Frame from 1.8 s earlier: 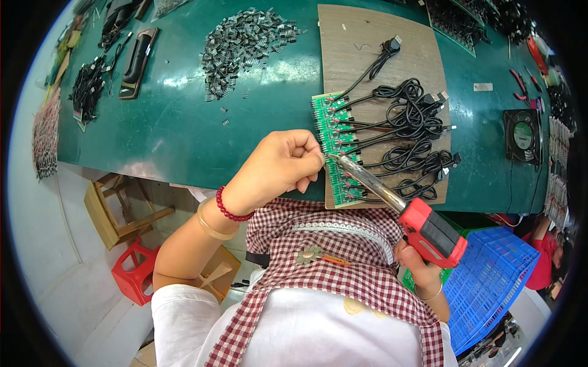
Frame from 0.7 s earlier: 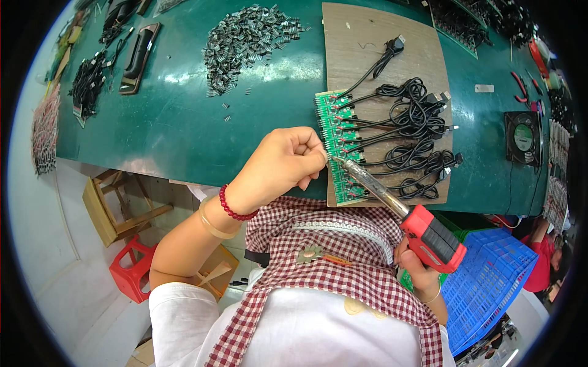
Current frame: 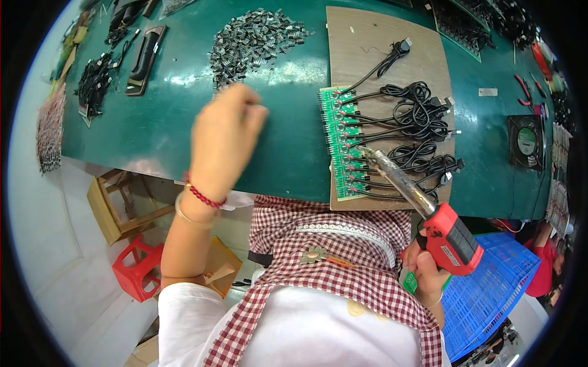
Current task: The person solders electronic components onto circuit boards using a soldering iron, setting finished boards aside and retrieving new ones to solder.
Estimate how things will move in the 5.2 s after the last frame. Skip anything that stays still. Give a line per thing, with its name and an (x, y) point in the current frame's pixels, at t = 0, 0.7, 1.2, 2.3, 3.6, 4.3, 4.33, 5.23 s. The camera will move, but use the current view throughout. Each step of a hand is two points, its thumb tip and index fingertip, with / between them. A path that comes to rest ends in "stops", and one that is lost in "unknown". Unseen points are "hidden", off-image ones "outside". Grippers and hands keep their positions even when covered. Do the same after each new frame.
red soldering gun: (441, 223) (460, 201) (454, 191) (436, 209) (417, 218) (418, 221) (418, 221) (427, 219)
left hand: (261, 116)/(253, 114) (231, 133)/(228, 129) (300, 165)/(301, 163) (323, 162)/(321, 166) (324, 155)/(318, 161) (326, 154)/(319, 159) (326, 154)/(319, 159) (231, 108)/(222, 108)
right hand: (420, 255)/(423, 228) (436, 238)/(434, 210) (415, 233)/(426, 202) (407, 247)/(419, 217) (395, 254)/(396, 243) (396, 256)/(398, 248) (396, 256)/(398, 247) (404, 253)/(411, 229)

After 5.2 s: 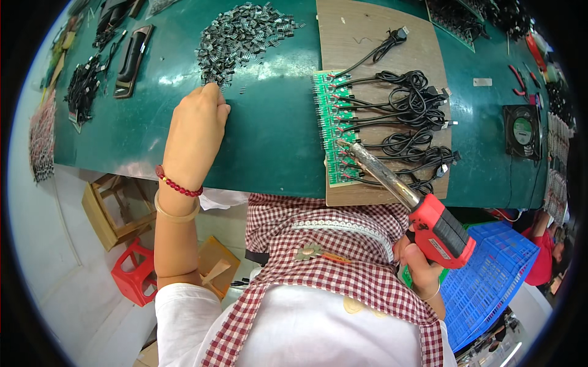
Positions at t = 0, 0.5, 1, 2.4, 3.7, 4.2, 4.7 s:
red soldering gun: (426, 213) (447, 196) (428, 176) (417, 220) (416, 225) (491, 252) (547, 272)
small black pinned component: hidden hidden (370, 217) (327, 155) (327, 157) hidden hidden
left hand: (222, 104)/(213, 105) (320, 183)/(334, 185) (363, 212)/(367, 205) (319, 159)/(316, 163) (322, 157)/(317, 162) (255, 95)/(245, 92) (282, 116)/(277, 113)
right hand: (404, 247)/(410, 223) (412, 243)/(415, 210) (373, 222)/(381, 213) (396, 253)/(398, 248) (395, 257)/(398, 249) unknown

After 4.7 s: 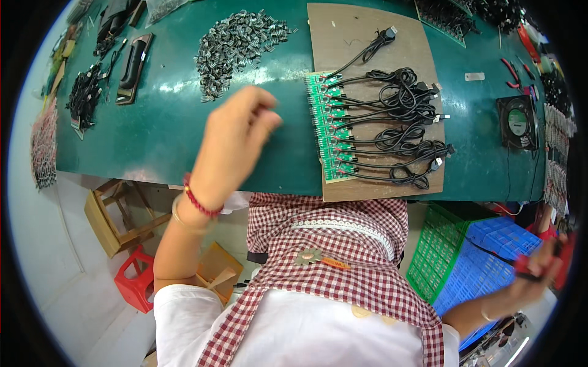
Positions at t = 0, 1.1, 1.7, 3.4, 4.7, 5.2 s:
red soldering gun: (549, 257) (383, 176) (430, 212) (412, 223) (418, 174) (389, 177)
small black pinned component: hidden (352, 220) (321, 162) (322, 159) hidden hidden
left hand: (277, 119)/(272, 116) (336, 219)/(334, 214) (315, 161)/(312, 169) (317, 158)/(312, 165) (347, 208)/(351, 206) (351, 234)/(351, 231)
right hand: (541, 253)/(544, 231) (357, 228)/(367, 199) (412, 249)/(413, 217) (395, 253)/(394, 252) (371, 228)/(386, 196) (358, 232)/(373, 196)

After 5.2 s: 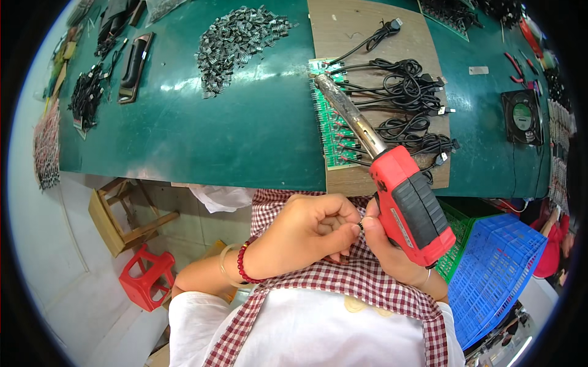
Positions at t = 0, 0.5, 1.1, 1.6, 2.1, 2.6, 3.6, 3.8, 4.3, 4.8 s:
red soldering gun: (395, 172) (440, 182) (426, 215) (420, 214) (417, 218) (419, 215) (427, 215) (417, 214) (493, 190) (533, 178)
narrow green circuit board with cables: (334, 115) (334, 115) (334, 115) (334, 115) (334, 115) (334, 115) (334, 115) (334, 115) (338, 103) (350, 88)
small black pinned component: (360, 226) (326, 167) (326, 154) (326, 153) (325, 154) (326, 153) (326, 152) (325, 152) hidden hidden
left hand: (355, 231)/(355, 227) (320, 166)/(320, 169) (321, 156)/(317, 162) (321, 154)/(316, 161) (321, 155)/(316, 161) (322, 154)/(317, 159) (324, 153)/(317, 159) (323, 153)/(317, 159) (321, 112)/(318, 106) (335, 17)/(351, 36)
right hand: (362, 228)/(378, 192) (404, 223)/(412, 196) (407, 249)/(410, 221) (400, 248)/(401, 244) (396, 253)/(398, 246) (397, 249)/(399, 243) (406, 249)/(409, 222) (400, 247)/(403, 223) (468, 222)/(466, 195) (516, 197)/(512, 174)

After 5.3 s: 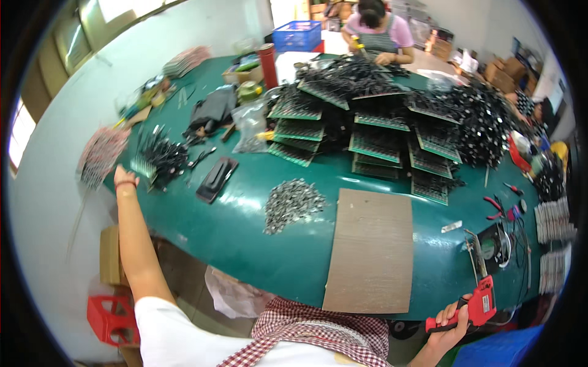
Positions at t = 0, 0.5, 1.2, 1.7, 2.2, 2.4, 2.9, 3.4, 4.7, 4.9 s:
red soldering gun: (482, 292) (495, 316) (498, 315) (491, 327) (496, 327) (504, 327) (515, 325) (438, 252) (434, 231) (438, 240)
wide green circuit board with cables: hidden (416, 93) (430, 103) (434, 102) (454, 80) (472, 111) (378, 278) (337, 278) (332, 274) (332, 274)
left hand: (123, 154)/(130, 156) (355, 90)/(370, 105) (424, 100)/(425, 100) (426, 89)/(430, 89) (441, 65)/(440, 63) (455, 90)/(457, 93) (361, 262)/(373, 253) (328, 263)/(329, 260) (312, 217)/(311, 217) (316, 277)/(319, 276)
right hand: (468, 305)/(468, 295) (480, 327)/(482, 317) (485, 324)/(487, 315) (479, 334)/(481, 328) (484, 334)/(485, 327) (491, 332)/(494, 323) (498, 339)/(503, 319) (424, 272)/(420, 259) (426, 252)/(419, 242) (428, 264)/(422, 253)

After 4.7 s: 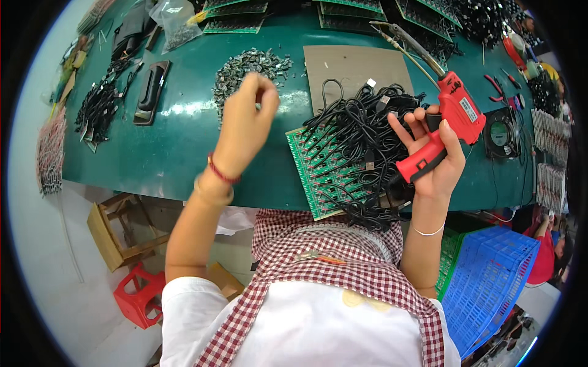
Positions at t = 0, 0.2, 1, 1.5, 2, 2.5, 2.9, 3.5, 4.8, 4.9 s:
red soldering gun: (454, 97) (464, 110) (375, 169) (380, 161) (392, 168) (381, 171) (382, 173) (384, 160) (392, 168) (390, 169)
small black pinned component: hidden (307, 170) (347, 225) (344, 217) (288, 146) (290, 142) (291, 142) (291, 141) (290, 141) hidden
left hand: (271, 92)/(270, 93) (300, 176)/(304, 172) (343, 225)/(345, 217) (333, 215)/(331, 211) (285, 143)/(285, 148) (287, 143)/(287, 149) (288, 144)/(287, 148) (287, 144)/(287, 149) (285, 142)/(284, 147) (275, 129)/(275, 129)
right hand: (446, 126)/(434, 110) (455, 144)/(442, 126) (358, 224)/(363, 213) (356, 221)/(360, 200) (387, 207)/(389, 189) (378, 210)/(383, 194) (379, 210)/(381, 197) (386, 191)/(377, 193) (388, 204)/(383, 194) (387, 205)/(382, 194)

